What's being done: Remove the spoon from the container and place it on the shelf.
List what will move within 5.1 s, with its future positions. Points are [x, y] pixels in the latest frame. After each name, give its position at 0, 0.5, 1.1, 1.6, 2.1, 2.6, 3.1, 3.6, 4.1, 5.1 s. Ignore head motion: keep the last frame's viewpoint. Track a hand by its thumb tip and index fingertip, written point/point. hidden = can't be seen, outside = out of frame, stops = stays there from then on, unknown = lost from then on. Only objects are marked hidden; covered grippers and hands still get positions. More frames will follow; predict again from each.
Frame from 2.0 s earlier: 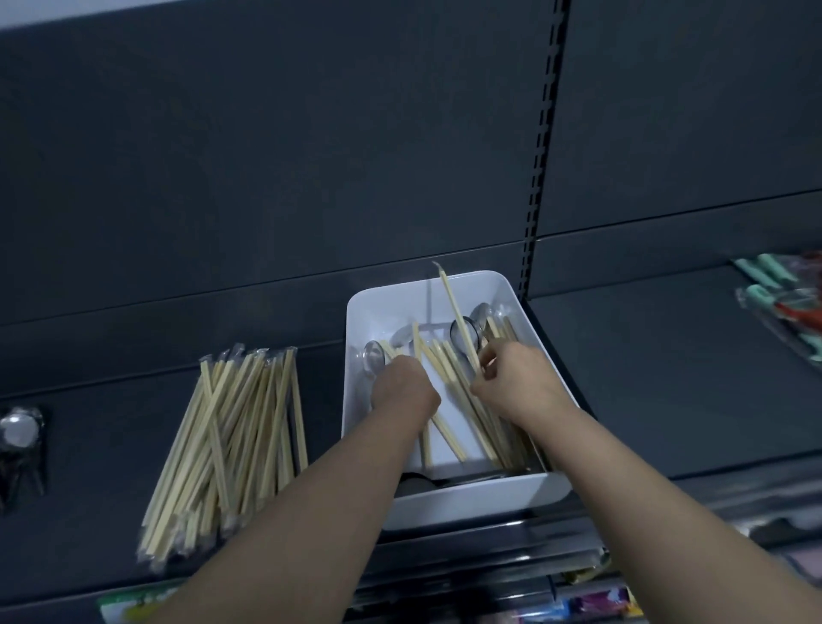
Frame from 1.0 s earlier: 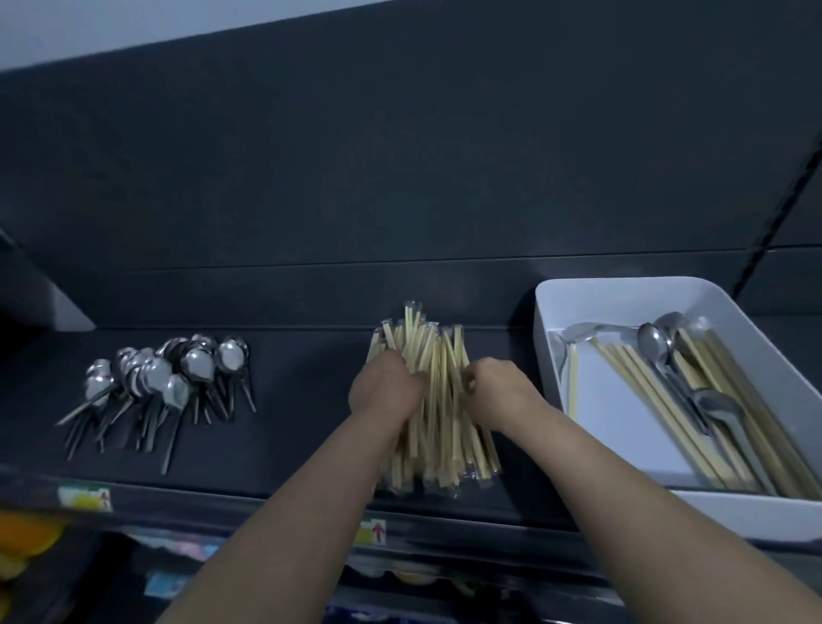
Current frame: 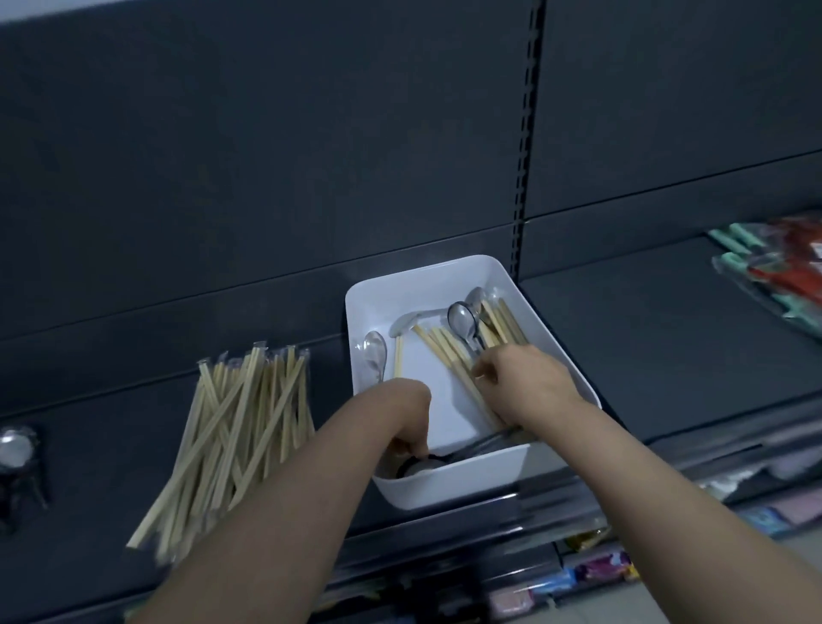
metal spoon: [452, 455] [449, 397] [461, 346] [462, 343] [211, 400] [30, 488] outside hidden hidden hidden
metal spoon: [376, 363] [376, 363] [382, 353] [410, 347] [136, 417] outside outside hidden hidden hidden
left hand: [416, 453]/[404, 446] [420, 398]/[419, 395] [392, 379]/[384, 347] [406, 352]/[399, 365] [111, 447]/[130, 433] outside outside [98, 413]/[126, 400] [386, 347]/[407, 338] [435, 348]/[452, 355]
right hand: [487, 366]/[468, 362] [473, 388]/[464, 387] [478, 358]/[478, 358] [469, 348]/[478, 355] [197, 408]/[211, 414] outside/[19, 506] outside [157, 420]/[174, 408] [492, 364]/[480, 356] [537, 340]/[523, 338]

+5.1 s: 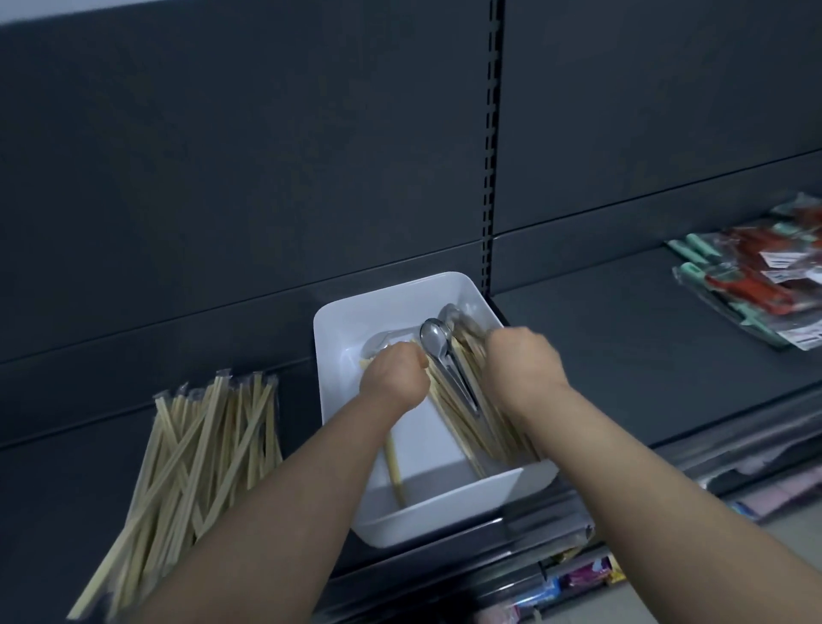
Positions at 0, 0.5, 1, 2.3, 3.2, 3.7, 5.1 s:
metal spoon: [446, 359] [447, 355] [308, 343] outside hidden hidden hidden
metal spoon: hidden [489, 332] [366, 324] outside hidden hidden hidden
left hand: [408, 370]/[426, 376] [438, 322]/[425, 355] [307, 331]/[313, 346] outside outside [168, 525]/[188, 521] [376, 383]/[372, 381]
right hand: [510, 361]/[496, 358] [511, 351]/[504, 349] [373, 322]/[361, 303] outside outside [298, 520]/[290, 483] [451, 400]/[450, 399]

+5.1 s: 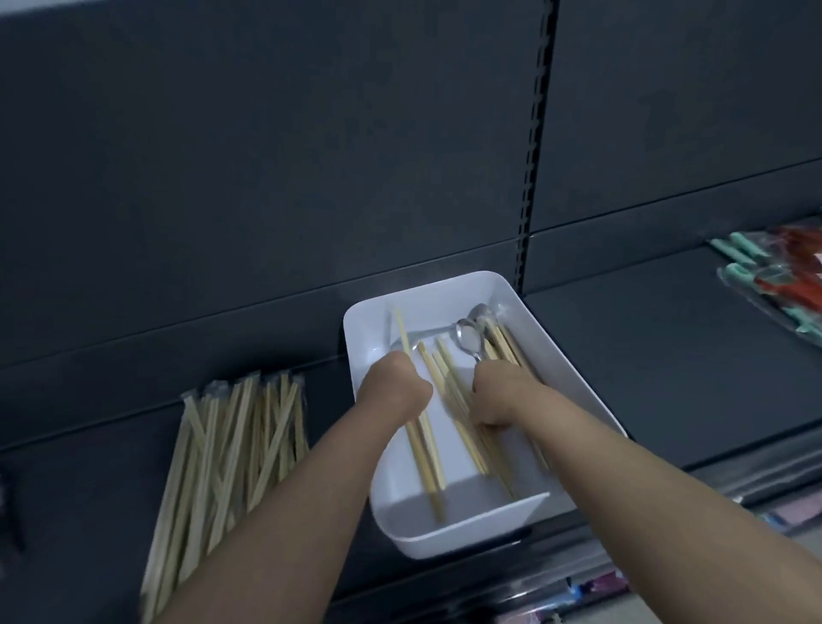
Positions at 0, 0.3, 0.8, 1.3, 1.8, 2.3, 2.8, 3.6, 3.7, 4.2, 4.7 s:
small bunch of wrapped chopsticks: [417, 392] [453, 410] [415, 372] [216, 456] hidden hidden hidden hidden hidden hidden hidden
wrapped pair of chopsticks: [473, 412] [497, 378] [460, 361] [295, 437] hidden hidden hidden hidden hidden hidden hidden
small bunch of wrapped chopsticks: hidden hidden hidden [403, 428] [403, 428] [403, 428] [429, 408] [408, 404] [348, 410] [167, 487] hidden
wrapped pair of chopsticks: hidden hidden [471, 426] [471, 426] [471, 426] [471, 426] [481, 408] [435, 353] [398, 361] [267, 453] hidden
left hand: [409, 386]/[406, 384] [463, 395]/[448, 389] [415, 368]/[413, 371] [226, 442]/[224, 462] [267, 380]/[280, 359] [411, 415]/[408, 406] [415, 409]/[416, 413] [405, 378]/[401, 382] [359, 378]/[351, 383] [208, 458]/[191, 454] [300, 381]/[319, 366]
right hand: [488, 405]/[489, 405] [508, 392]/[503, 372] [474, 376]/[460, 359] [298, 426]/[290, 423] [369, 387]/[345, 372] [510, 383]/[489, 378] [488, 414]/[480, 400] [435, 358]/[431, 313] [396, 361]/[396, 310] [284, 446]/[275, 434] [380, 398]/[360, 386]

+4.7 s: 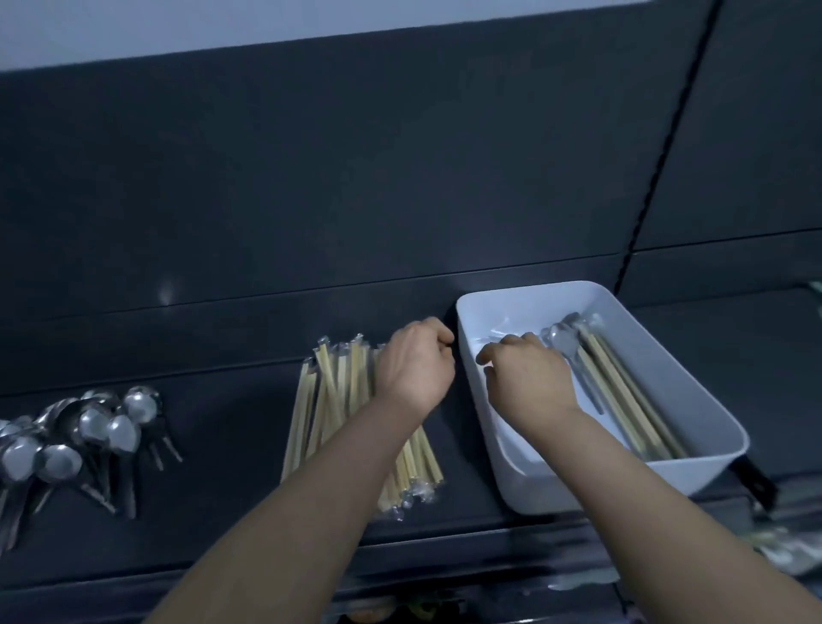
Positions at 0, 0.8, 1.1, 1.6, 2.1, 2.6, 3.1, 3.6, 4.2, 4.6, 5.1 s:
metal spoon: [572, 360] [562, 362] [519, 352] [513, 331] [425, 291] [134, 416] [10, 471] hidden hidden hidden hidden
metal spoon: [519, 337] [519, 337] [519, 337] [521, 355] [466, 303] [212, 409] [111, 446] hidden hidden hidden hidden
small bunch of wrapped chopsticks: hidden hidden hidden hidden hidden hidden hidden hidden hidden [618, 394] [547, 395]
left hand: [437, 341]/[450, 332] [567, 373]/[548, 361] [521, 368]/[521, 372] [518, 342]/[516, 335] [436, 304]/[436, 301] [135, 436]/[141, 448] [19, 465]/[15, 454] [159, 393]/[181, 384] [523, 335]/[538, 330] [617, 399]/[629, 385] [539, 389]/[542, 380]
right hand: [501, 367]/[479, 357] [651, 362]/[622, 354] [592, 349]/[571, 342] [521, 354]/[520, 344] [473, 303]/[485, 313] [220, 411]/[216, 418] [90, 440]/[100, 423] [228, 390]/[230, 387] [588, 359]/[570, 345] [670, 356]/[644, 334] [629, 366]/[602, 357]

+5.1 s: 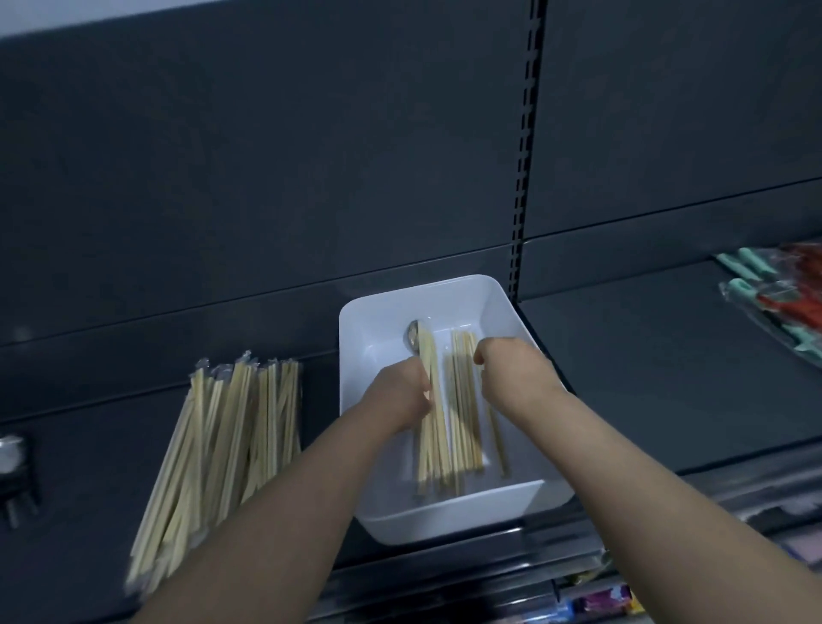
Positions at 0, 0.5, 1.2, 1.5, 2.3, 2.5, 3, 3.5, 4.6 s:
small bunch of wrapped chopsticks: [430, 405] [424, 398] [423, 359] [290, 355] hidden hidden hidden hidden hidden
wrapped pair of chopsticks: [493, 418] [490, 408] [468, 376] [345, 348] hidden hidden hidden hidden hidden
wrapped pair of chopsticks: hidden hidden hidden hidden [441, 411] [441, 411] [441, 411] [426, 396] [189, 449]
wrapped pair of chopsticks: hidden hidden hidden hidden [407, 421] [425, 415] [464, 400] [485, 392] [224, 429]
left hand: [423, 400]/[426, 389] [416, 396]/[414, 394] [431, 361]/[416, 371] [299, 340]/[285, 347] [224, 382]/[242, 367] [308, 354]/[325, 340] [412, 396]/[405, 400] [424, 407]/[419, 409] [198, 450]/[186, 439]
right hand: [506, 370]/[485, 360] [496, 400]/[497, 390] [467, 375]/[473, 376] [357, 344]/[350, 329] [290, 391]/[286, 389] [384, 371]/[369, 356] [463, 398]/[476, 392] [485, 394]/[487, 384] [256, 425]/[252, 399]

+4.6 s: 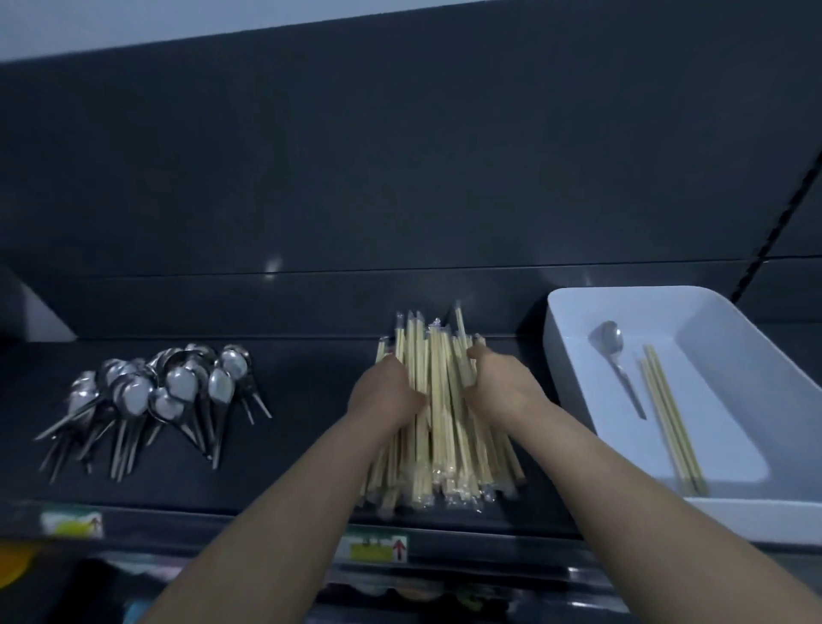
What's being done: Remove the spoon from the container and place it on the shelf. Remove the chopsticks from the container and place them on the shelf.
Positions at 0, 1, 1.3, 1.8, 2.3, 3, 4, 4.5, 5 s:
white plastic container: [687, 409] [687, 409] [687, 409] [687, 409] [687, 409] [687, 409] [687, 409] [688, 411] [792, 387]
metal spoon: [620, 365] [620, 365] [620, 365] [622, 360] [445, 309] [141, 410] hidden hidden hidden
wrapped pair of chopsticks: [673, 419] [678, 422] [693, 425] [713, 394] [506, 329] [253, 421] hidden hidden hidden
left hand: [423, 395]/[410, 383] [617, 365]/[624, 374] [629, 393]/[636, 394] [634, 390]/[646, 385] [458, 337]/[465, 362] [161, 410]/[164, 424] [397, 369]/[412, 370] [614, 407]/[598, 431] [689, 395]/[696, 412]
right hand: [480, 385]/[469, 361] [677, 423]/[693, 416] [689, 437]/[698, 433] [712, 399]/[718, 381] [498, 330]/[503, 314] [238, 419]/[257, 393] [462, 378]/[455, 363] [686, 415]/[680, 419] outside

